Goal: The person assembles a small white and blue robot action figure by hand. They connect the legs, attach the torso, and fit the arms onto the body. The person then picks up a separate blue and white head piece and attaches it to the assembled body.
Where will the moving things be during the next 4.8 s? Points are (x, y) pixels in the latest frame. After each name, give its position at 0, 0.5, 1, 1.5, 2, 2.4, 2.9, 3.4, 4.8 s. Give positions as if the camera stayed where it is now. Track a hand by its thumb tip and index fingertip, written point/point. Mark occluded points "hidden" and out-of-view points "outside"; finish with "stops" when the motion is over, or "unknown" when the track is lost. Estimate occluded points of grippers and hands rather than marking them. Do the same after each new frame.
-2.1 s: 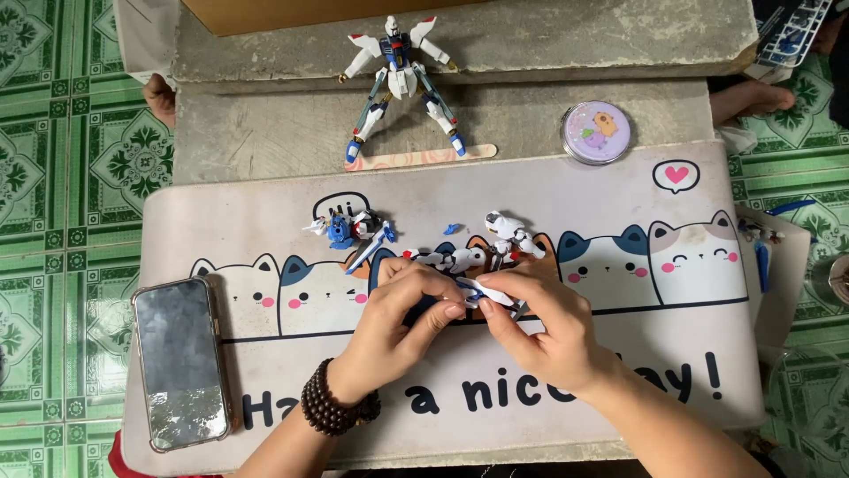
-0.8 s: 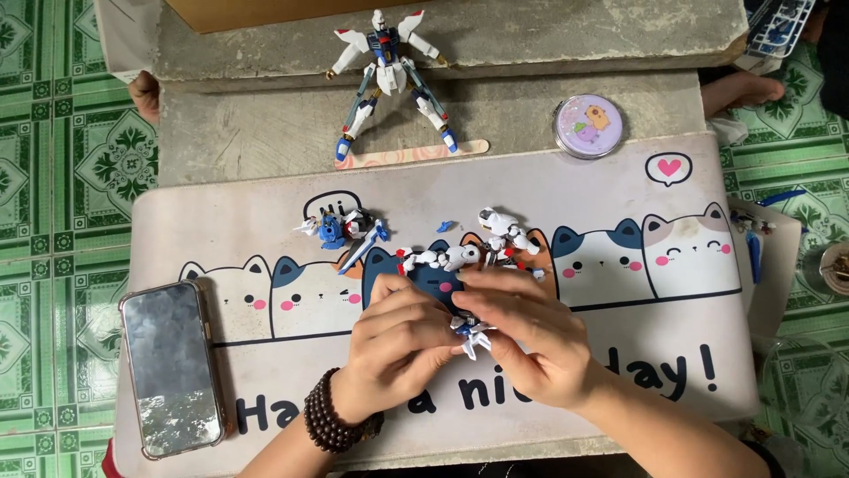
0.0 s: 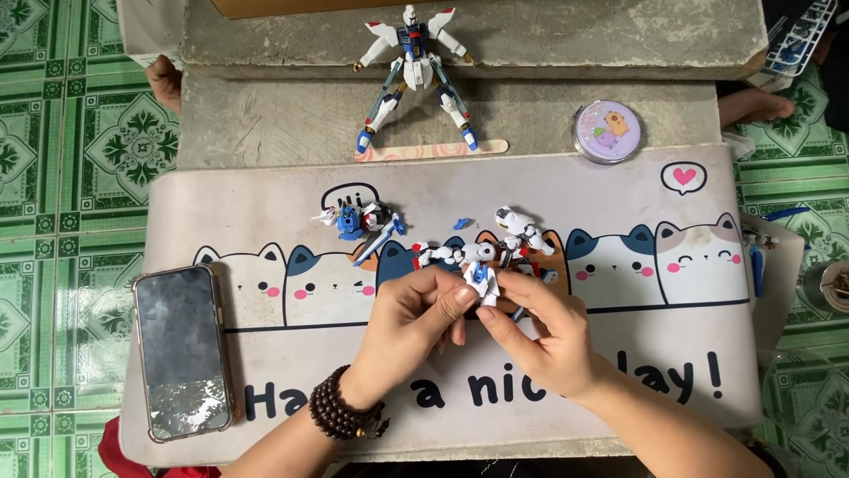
white and blue shield body: (480, 279) (481, 282) (475, 284) (471, 289) (467, 312) (471, 334) (471, 340) (462, 301) (522, 249)
left hand: (466, 293)/(468, 310) (458, 282)/(466, 300) (461, 284)/(460, 308) (462, 297)/(456, 321) (467, 318)/(460, 332) (468, 333)/(456, 345) (466, 335)/(458, 346) (474, 316)/(451, 313) (375, 246)/(369, 238)
right hand: (488, 319)/(491, 279) (486, 321)/(491, 282) (484, 322)/(485, 286) (486, 324)/(482, 287) (489, 326)/(475, 303) (493, 330)/(475, 318) (494, 332)/(475, 322) (485, 312)/(478, 289) (517, 259)/(515, 244)

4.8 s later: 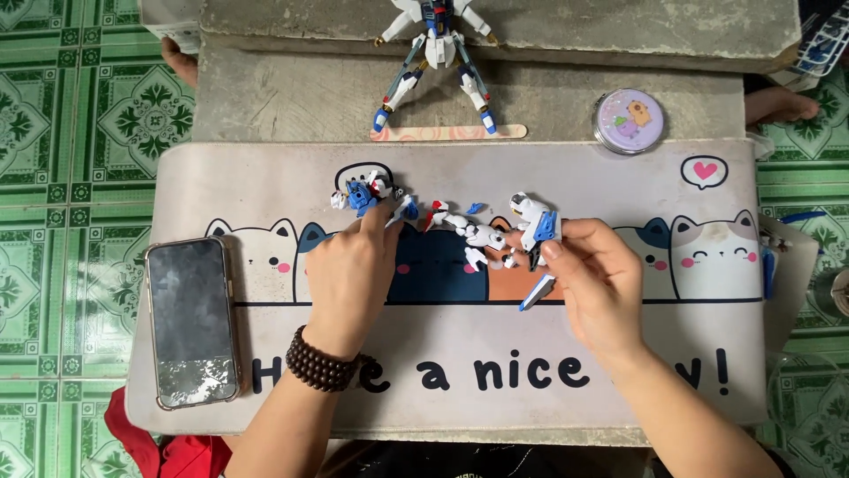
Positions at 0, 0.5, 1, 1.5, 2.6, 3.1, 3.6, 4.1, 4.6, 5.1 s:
white and blue shield body: (541, 231) (527, 234) (562, 216) (583, 200) (551, 216) (580, 204) (566, 195) (553, 209) (566, 201) (481, 268)
long white and blue blade piece: (399, 211) (472, 255) (408, 243) stops
long white and blue blade piece: (537, 292) (537, 292) (537, 292) (537, 292) (537, 292) (529, 278) (542, 294) (520, 259) (388, 179) (489, 288)
red and white robot foot: (527, 258) (527, 258) (527, 258) (527, 258) (512, 313) (500, 312) (486, 311) (471, 310) stops
left hand: (389, 225)/(384, 215) (449, 269)/(451, 277) (460, 270)/(474, 255) (483, 271)/(491, 234) (526, 320)/(512, 298) (504, 295)/(501, 297) (512, 287)/(513, 246) (456, 242)/(457, 207) (368, 209)/(400, 194) (483, 279)/(466, 298)
right hand: (537, 241)/(534, 227) (547, 245)/(545, 239) (581, 220)/(570, 206) (604, 207)/(596, 195) (565, 216)/(556, 209) (598, 201)/(588, 197) (602, 198)/(597, 193) (590, 201)/(590, 197) (579, 206)/(585, 199) (501, 275)/(503, 275)

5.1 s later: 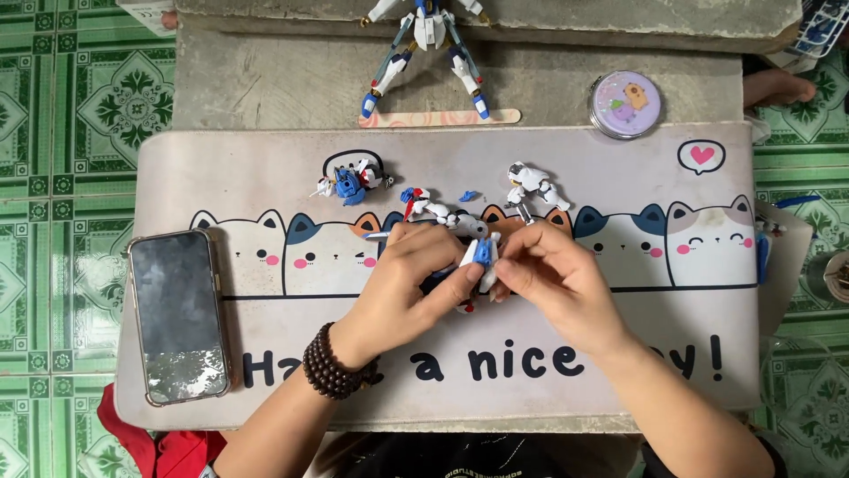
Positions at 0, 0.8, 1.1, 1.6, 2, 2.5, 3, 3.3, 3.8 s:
white and blue shield body: (480, 256) (470, 244) (467, 238) (510, 268) (530, 238) (544, 239) (540, 247) stops
long white and blue blade piece: (488, 279) (503, 290) (488, 269) (491, 256) (495, 244) (512, 275) (513, 276) (505, 278) (497, 266)
left hand: (482, 269)/(464, 289) (471, 253)/(467, 276) (443, 238)/(459, 265) (481, 269)/(498, 271) (483, 267)/(472, 239) (484, 275)/(489, 289) (490, 282)/(496, 279) (487, 273)/(481, 277) (471, 265)/(483, 258)
right hand: (501, 264)/(503, 262) (509, 289)/(519, 321) (498, 279)/(503, 287) (528, 259)/(511, 246) (557, 224)/(541, 222) (567, 241)/(555, 214) (563, 254)/(552, 225) (561, 255)/(547, 229) (533, 267)/(545, 227)

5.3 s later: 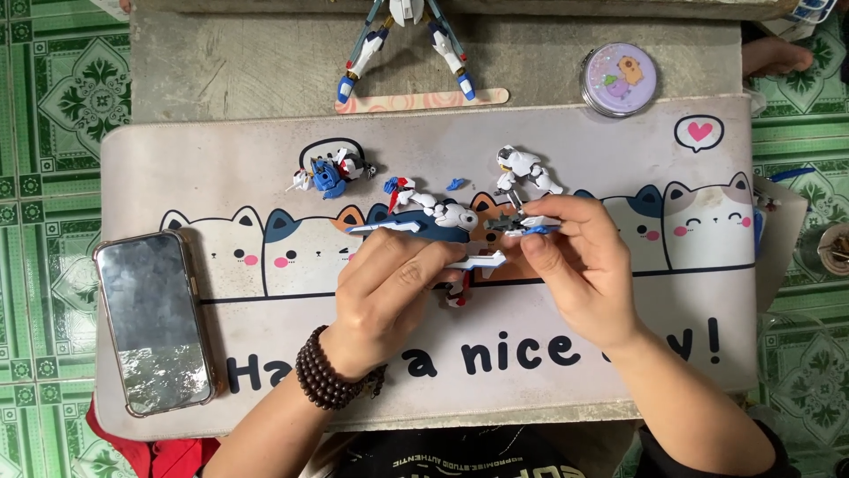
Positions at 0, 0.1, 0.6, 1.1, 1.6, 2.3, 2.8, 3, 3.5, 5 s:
white and blue shield body: (528, 227) (524, 230) (524, 238) (516, 235) (518, 234) (520, 227) (519, 234) (517, 233) (513, 232) (515, 280)
long white and blue blade piece: (476, 262) (477, 259) (482, 252) (484, 251) (483, 247) (478, 245) (462, 249) (458, 247) (449, 243) (445, 288)
left hand: (456, 261)/(466, 248) (454, 258)/(464, 248) (448, 254)/(464, 252) (445, 252)/(467, 248) (451, 247)/(470, 238) (463, 248)/(470, 230) (466, 257)/(463, 216) (470, 259)/(458, 220) (469, 248)/(471, 251) (468, 289)/(474, 301)
right hand: (530, 234)/(526, 206) (534, 239)/(525, 210) (526, 248)/(513, 213) (525, 247)/(511, 227) (524, 240)/(505, 224) (509, 248)/(502, 211) (500, 247)/(492, 224) (500, 245)/(495, 219) (505, 236)/(496, 211) (502, 301)/(489, 276)

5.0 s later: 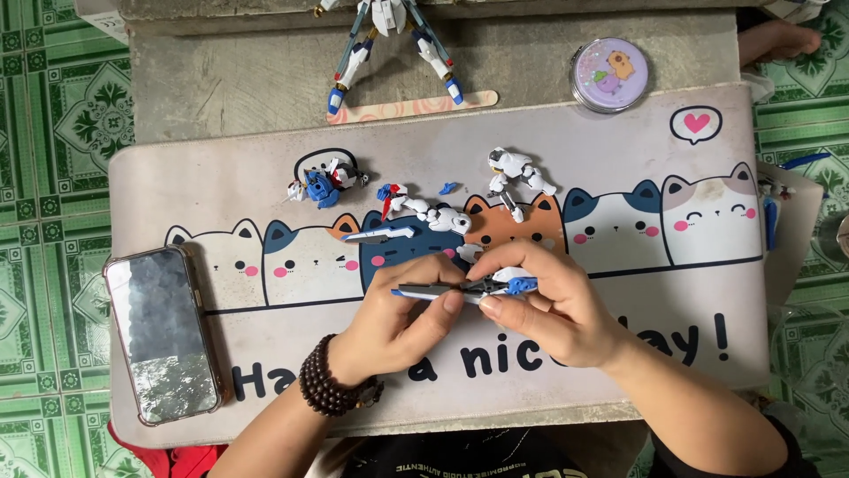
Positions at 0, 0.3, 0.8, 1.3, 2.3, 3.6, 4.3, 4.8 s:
white and blue shield body: (505, 283) (504, 284) (480, 281) (479, 268) (535, 193) (494, 219) (487, 217) (485, 223)
long white and blue blade piece: (379, 234) (379, 234) (379, 234) (379, 234) (379, 234) (457, 243) (460, 257) (456, 262)
long white and blue blade piece: (436, 292) (432, 291) (425, 279) (424, 274) (503, 257) (481, 275) stops
left hand: (456, 294)/(464, 305) (453, 289)/(460, 305) (463, 286)/(459, 320) (457, 273)/(467, 318) (446, 264)/(467, 260) (459, 256)/(464, 235) (465, 250)/(466, 248) (469, 251)/(465, 255)
right hand: (494, 304)/(481, 279) (493, 305)/(480, 280) (491, 271)/(485, 299) (499, 253)/(487, 290) (518, 214)/(516, 163) (483, 245)/(483, 231) (486, 243)/(483, 224) (487, 248)/(486, 242)

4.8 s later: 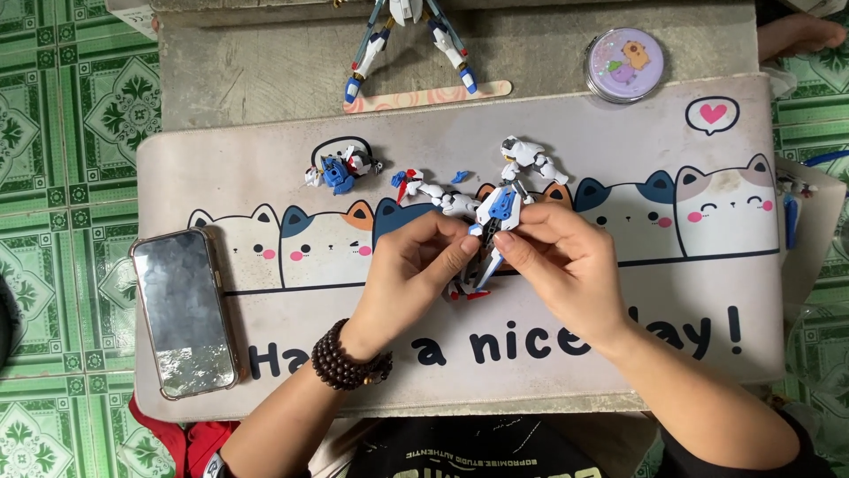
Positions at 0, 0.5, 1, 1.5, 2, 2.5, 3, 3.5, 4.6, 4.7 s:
white and blue shield body: (499, 211) (492, 224) (486, 231) (483, 248) (505, 216) (518, 206) (523, 201) (555, 213) (576, 159) (588, 150)
long white and blue blade piece: (468, 250) (468, 265) (465, 279) (460, 278) (479, 257) (484, 251) (485, 242) (501, 227) (530, 199) (544, 196)
long white and blue blade piece: (491, 264) (490, 274) (488, 286) (481, 287) (500, 274) (502, 269) (504, 256) (503, 251) (535, 220) (552, 216)
left hand: (481, 239)/(478, 244) (474, 248)/(468, 258) (470, 258)/(471, 256) (474, 263)/(465, 280) (486, 279)/(486, 261) (483, 286)/(486, 257) (495, 282)/(487, 225) (473, 269)/(479, 220) (424, 243)/(444, 222) (416, 258)/(435, 237)
right hand: (500, 236)/(500, 231) (490, 244)/(498, 252) (493, 253)/(492, 255) (487, 262)/(496, 270) (512, 239)/(510, 239) (509, 236)/(511, 226) (523, 222)/(521, 209) (535, 234)/(539, 175) (556, 198)/(574, 141) (570, 184)/(585, 134)

